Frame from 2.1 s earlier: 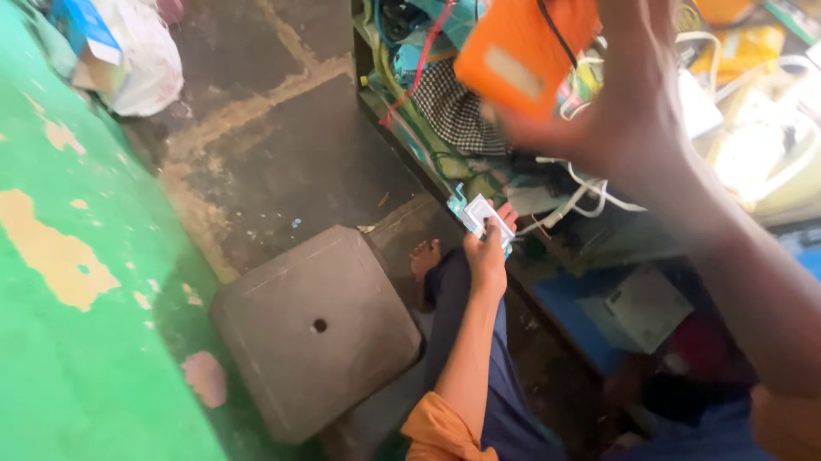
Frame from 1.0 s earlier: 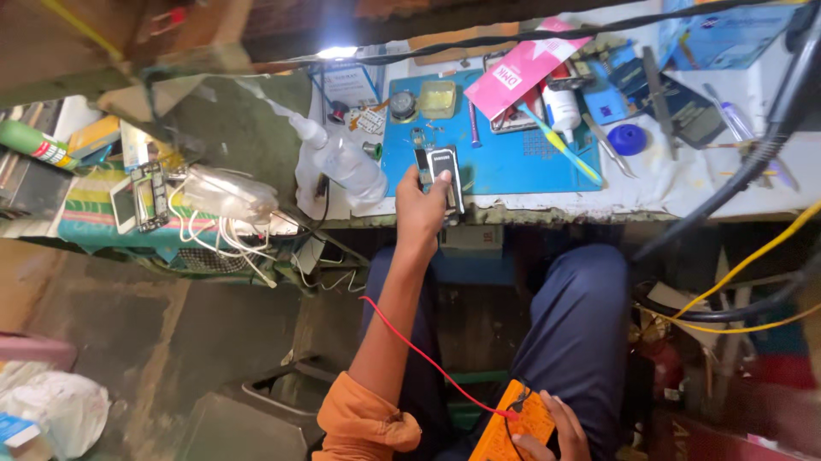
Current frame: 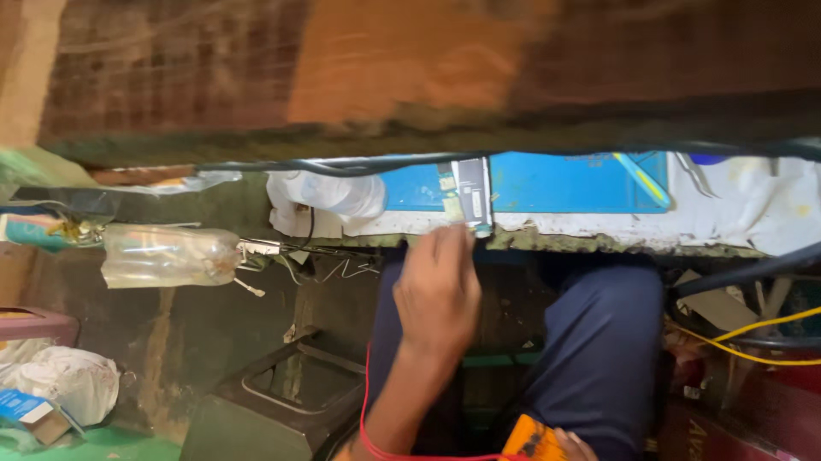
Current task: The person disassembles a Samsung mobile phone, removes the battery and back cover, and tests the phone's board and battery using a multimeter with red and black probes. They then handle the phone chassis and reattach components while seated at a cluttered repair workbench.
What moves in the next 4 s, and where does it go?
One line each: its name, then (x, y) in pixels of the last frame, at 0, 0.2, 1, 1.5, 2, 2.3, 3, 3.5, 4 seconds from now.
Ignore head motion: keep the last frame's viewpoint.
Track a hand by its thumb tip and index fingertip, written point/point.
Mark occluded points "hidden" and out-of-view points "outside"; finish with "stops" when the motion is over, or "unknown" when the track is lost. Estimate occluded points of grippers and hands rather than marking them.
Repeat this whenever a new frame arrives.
orange multimeter: (535, 443) (578, 448) outside outside (649, 406) (599, 195) hidden hidden hidden
red test probe: hidden hidden (308, 353) (454, 341) (378, 344) (464, 212) hidden hidden hidden
black test probe: hidden hidden hidden hidden (439, 358) (469, 208) hidden hidden hidden
left hand: (463, 253)/(463, 234) (476, 409)/(504, 382) (342, 386)/(358, 382) (492, 450)/(492, 427) (472, 407)/(465, 399) (508, 260)/(503, 252) (499, 257)/(492, 252) (464, 226)/(470, 216) (444, 203)/(446, 190)
right hand: (504, 439)/(519, 421) (532, 450)/(552, 426) outside outside (603, 447)/(665, 400) (558, 250)/(599, 178) (540, 256)/(534, 251) (525, 190)/(525, 185) (560, 142)/(564, 139)

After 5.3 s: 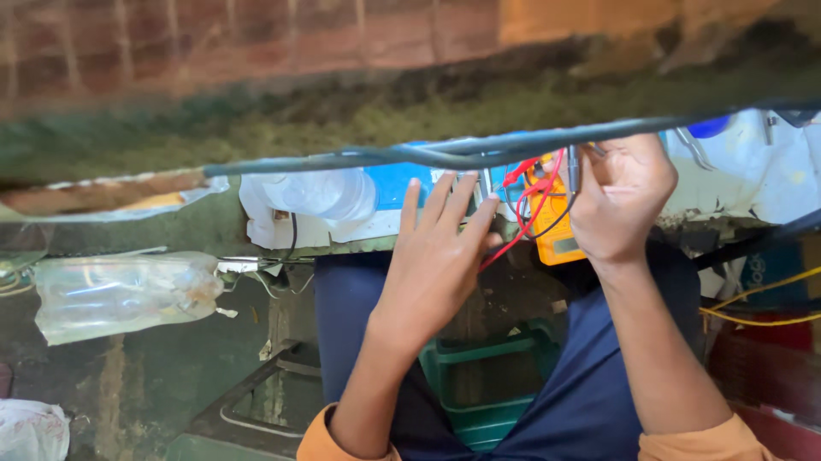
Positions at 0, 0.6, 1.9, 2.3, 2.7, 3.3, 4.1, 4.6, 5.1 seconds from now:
orange multimeter: (554, 211) (554, 211) (568, 181) (663, 260) outside (631, 457) (682, 293) (588, 175) (547, 167)
red test probe: (518, 173) (573, 125) (459, 148) (412, 151) (382, 201) (500, 377) outside (357, 451) (503, 265)
black test probe: (573, 169) (586, 118) (470, 113) (412, 103) (380, 155) (561, 367) (473, 428) (353, 424) (521, 219)
left hand: (488, 240)/(491, 189) (565, 158)/(559, 83) (477, 154)/(468, 114) (428, 158)/(408, 109) (397, 208)/(375, 168) (541, 401)/(544, 342) outside/(467, 448) (378, 403)/(364, 374) (515, 241)/(515, 196)
right hand: (568, 138)/(583, 126) (594, 45)/(635, 45) (558, 231)/(629, 145) (728, 310)/(788, 158) outside outside (772, 275)/(790, 225) (584, 111)/(597, 106) (555, 177)/(564, 134)

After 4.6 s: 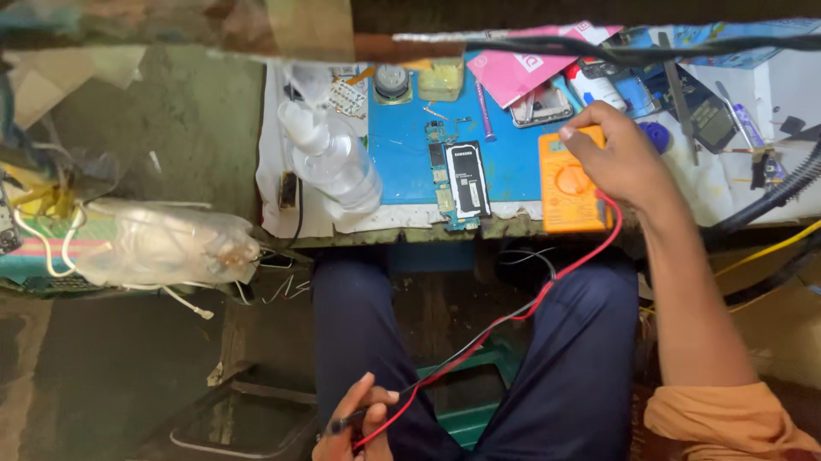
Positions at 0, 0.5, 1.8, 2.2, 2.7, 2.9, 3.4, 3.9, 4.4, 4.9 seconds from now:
orange multimeter: (573, 179) (595, 154) stops
red test probe: (359, 443) (516, 243) hidden hidden (413, 179) (413, 165) (422, 149) (429, 142) stops
black test probe: (357, 415) (536, 201) hidden hidden hidden hidden (515, 145) (501, 141) stops
left hand: (381, 393)/(367, 365) (528, 222)/(534, 180) (433, 214)/(423, 205) (434, 183)/(430, 200) (428, 164)/(423, 185) (430, 158)/(422, 173) (432, 149)/(428, 150) stops
right hand: (564, 131)/(573, 128) (568, 164)/(571, 134) (500, 169)/(512, 147) (510, 151)/(512, 136) (513, 132)/(497, 147) (503, 133)/(488, 150) (483, 126)/(480, 144) (482, 129)/(475, 142) (481, 131)/(474, 144) (478, 126)/(471, 135)

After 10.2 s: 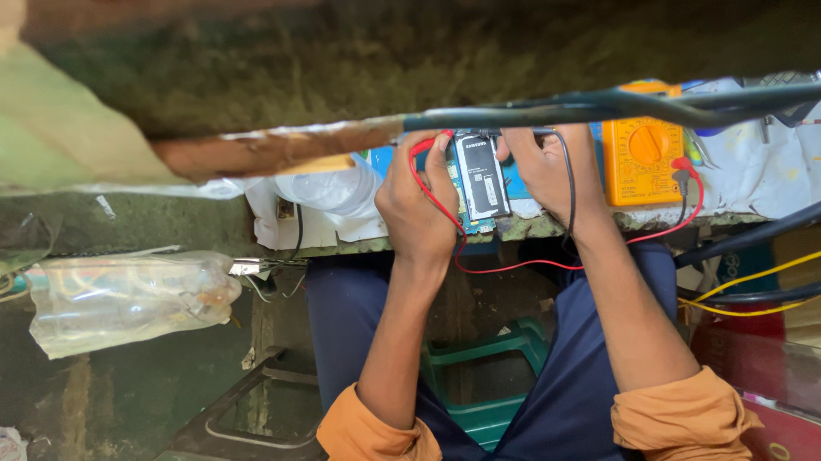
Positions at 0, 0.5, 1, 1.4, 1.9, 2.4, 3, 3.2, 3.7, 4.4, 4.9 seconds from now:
black test probe: (532, 131) (532, 131) (531, 132) (547, 128) (510, 131) stops
right hand: (500, 115)/(496, 135) (501, 117)/(497, 138) (500, 117)/(493, 135) (505, 108)/(499, 131) (499, 118)/(488, 135) (498, 115)/(486, 132) (498, 114)/(483, 125) stops

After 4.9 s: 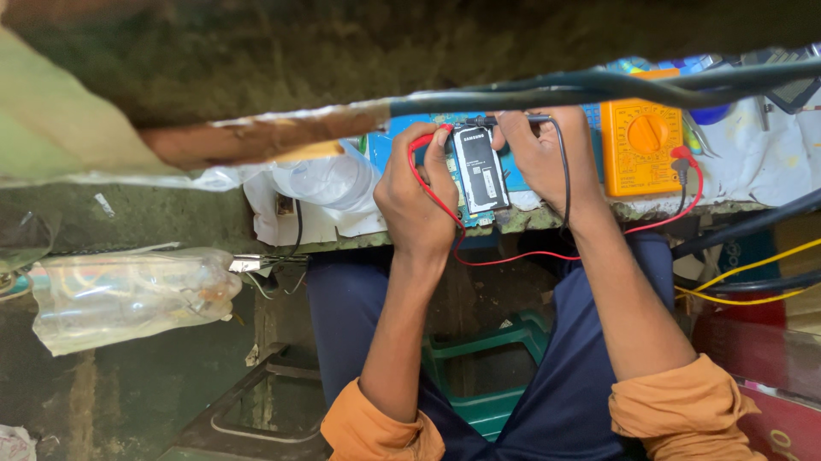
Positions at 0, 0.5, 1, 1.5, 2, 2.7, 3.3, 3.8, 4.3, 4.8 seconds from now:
orange multimeter: (643, 136) (643, 136) (655, 142) (739, 136) (713, 119) (725, 127) (721, 129) (721, 155) stops
red test probe: (437, 133) (493, 135) (563, 128) (597, 133) (610, 131) stops
black test probe: (509, 120) (550, 105) (594, 101) (594, 101) (594, 101) (594, 101) (594, 101) hidden hidden hidden
left hand: (438, 135)/(431, 127) (493, 157)/(496, 135) (550, 176)/(573, 131) (608, 187)/(601, 147) (682, 185)/(693, 137) (703, 195)/(699, 146) (717, 201)/(699, 143) (707, 199)/(698, 140) (716, 193)/(707, 129) (721, 191)/(710, 122)
right hand: (498, 104)/(485, 114) (559, 122)/(553, 104) (655, 150)/(703, 97) (665, 166)/(766, 127) (697, 167)/(736, 110) (709, 125)/(744, 134) (723, 141)/(730, 116) (724, 146)/(694, 130) (707, 125)/(744, 134) (702, 122)/(735, 71)

